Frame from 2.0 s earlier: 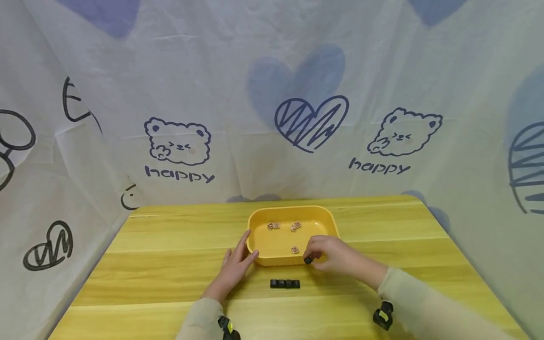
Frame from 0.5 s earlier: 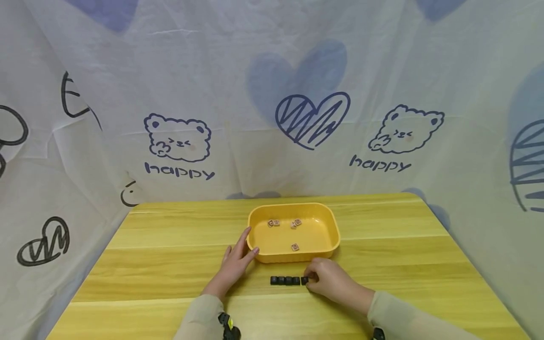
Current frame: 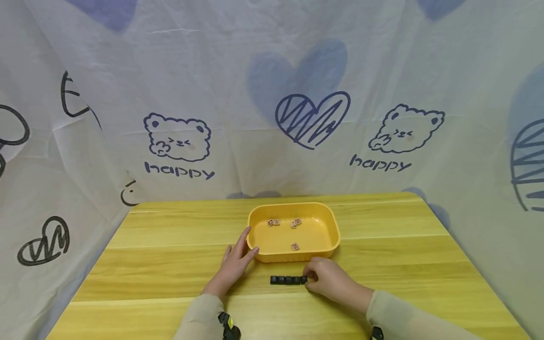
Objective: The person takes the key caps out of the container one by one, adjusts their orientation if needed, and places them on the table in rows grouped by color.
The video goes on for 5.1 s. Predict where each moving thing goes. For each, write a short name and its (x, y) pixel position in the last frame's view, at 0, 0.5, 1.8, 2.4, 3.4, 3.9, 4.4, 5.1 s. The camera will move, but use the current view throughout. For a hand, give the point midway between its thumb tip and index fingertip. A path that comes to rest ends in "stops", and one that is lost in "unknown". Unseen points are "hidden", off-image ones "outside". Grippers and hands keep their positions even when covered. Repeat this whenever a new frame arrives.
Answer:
pale pink keycap: (295, 246) (295, 246) (295, 246) (293, 245) (309, 234) (317, 237) (316, 256) (310, 279)
right hand: (302, 275) (300, 276) (290, 242) (288, 243) (305, 234) (311, 236) (310, 253) (306, 275)

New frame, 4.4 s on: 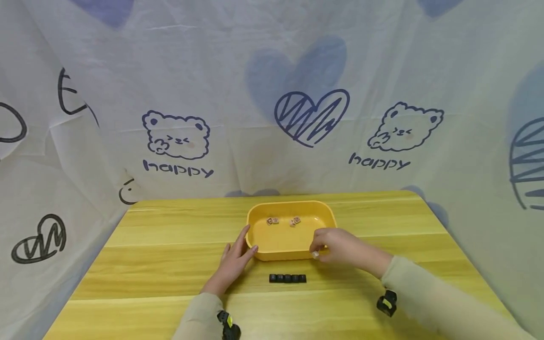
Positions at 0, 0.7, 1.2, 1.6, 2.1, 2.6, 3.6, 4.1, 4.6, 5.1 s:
pale pink keycap: (315, 254) (309, 277) (288, 283) (276, 286) (272, 286) stops
right hand: (309, 251) (305, 274) (286, 279) (275, 283) (270, 283) (271, 284) (280, 264) (290, 232) (289, 225) (287, 228)

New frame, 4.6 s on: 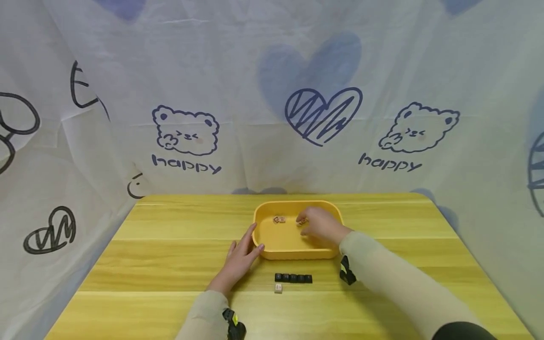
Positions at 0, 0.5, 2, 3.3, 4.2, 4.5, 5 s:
pale pink keycap: (299, 224) (298, 224) (307, 240) (288, 286) stops
right hand: (296, 225) (294, 227) (302, 238) (285, 282) (284, 283) (284, 283) (285, 275)

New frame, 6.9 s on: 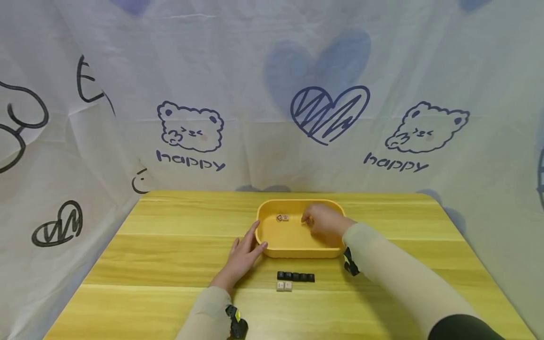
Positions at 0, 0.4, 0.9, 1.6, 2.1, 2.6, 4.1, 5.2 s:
pale pink keycap: (305, 222) (308, 230) (312, 235) (315, 235) (310, 254) (303, 276) (297, 286) (296, 288)
right hand: (304, 223) (303, 229) (306, 233) (309, 234) (306, 253) (300, 272) (294, 282) (287, 232)

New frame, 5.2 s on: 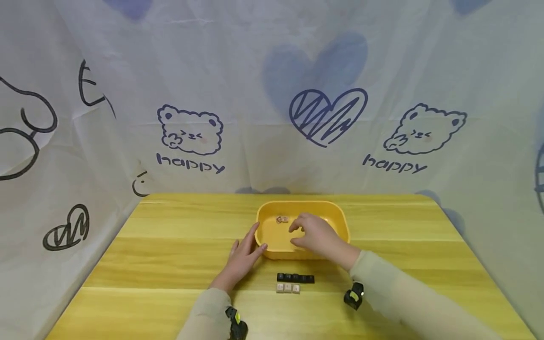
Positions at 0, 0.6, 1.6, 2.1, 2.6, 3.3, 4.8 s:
pale pink keycap: (285, 219) (285, 219) (287, 229) (298, 240) (307, 233) (312, 248) (305, 287)
right hand: (287, 234) (282, 224) (289, 231) (293, 237) (301, 234) (308, 246) (302, 285)

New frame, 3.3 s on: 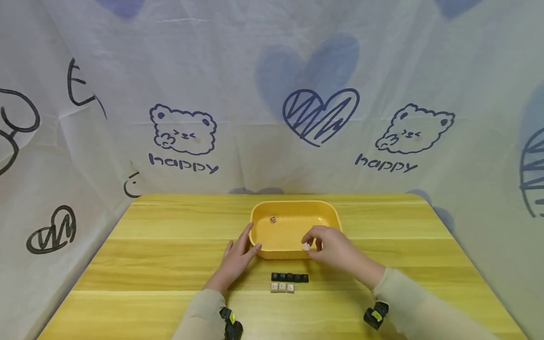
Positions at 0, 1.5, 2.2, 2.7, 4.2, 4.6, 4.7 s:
pale pink keycap: (306, 246) (299, 286) stops
right hand: (302, 244) (296, 283) unknown

